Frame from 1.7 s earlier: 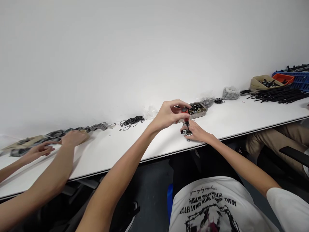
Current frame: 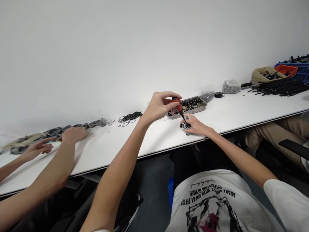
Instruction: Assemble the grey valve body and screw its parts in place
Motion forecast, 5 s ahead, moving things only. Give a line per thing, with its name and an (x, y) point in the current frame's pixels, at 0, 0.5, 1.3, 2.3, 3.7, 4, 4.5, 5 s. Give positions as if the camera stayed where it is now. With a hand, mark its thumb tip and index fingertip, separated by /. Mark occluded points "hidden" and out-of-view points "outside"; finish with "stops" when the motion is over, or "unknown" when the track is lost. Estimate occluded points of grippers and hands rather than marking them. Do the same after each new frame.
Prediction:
left hand: (182, 103)/(183, 101) (187, 102)/(189, 99) (187, 103)/(189, 100) (186, 103)/(187, 100) (189, 102)/(187, 98) (186, 102)/(187, 99) (183, 101)/(183, 98) (179, 101)/(181, 98)

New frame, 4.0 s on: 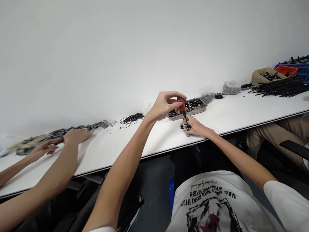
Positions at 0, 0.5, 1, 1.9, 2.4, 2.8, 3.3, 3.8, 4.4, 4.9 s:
left hand: (186, 104)/(187, 100) (183, 103)/(183, 100) (179, 103)/(181, 99) (182, 102)/(182, 100) (184, 102)/(184, 99) (187, 104)/(187, 101) (189, 107)/(187, 104) (186, 108)/(188, 106) (191, 106)/(192, 104) (190, 105)/(192, 101)

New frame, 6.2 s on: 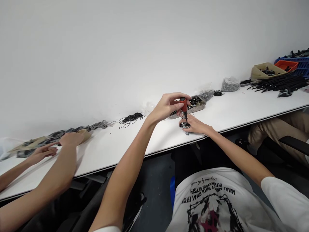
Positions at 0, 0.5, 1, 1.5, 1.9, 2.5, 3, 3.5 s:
red-handled screwdriver: (185, 111) (185, 111) (186, 111) (184, 112) (185, 111) (172, 103) (165, 120) (167, 121)
grey valve body: (185, 125) (185, 125) (185, 124) (185, 125) (185, 125) (186, 124) (215, 110) (251, 95)
left hand: (187, 105)/(191, 101) (187, 103)/(190, 101) (188, 104)/(190, 102) (188, 104)/(189, 102) (187, 103)/(190, 100) (165, 93)/(163, 91) (158, 113)/(156, 113) (160, 117)/(159, 116)
right hand: (184, 128)/(180, 126) (183, 128)/(180, 126) (183, 128)/(180, 126) (183, 128)/(180, 126) (183, 128)/(180, 126) (184, 128)/(181, 122) (215, 111)/(214, 107) (254, 92)/(250, 92)

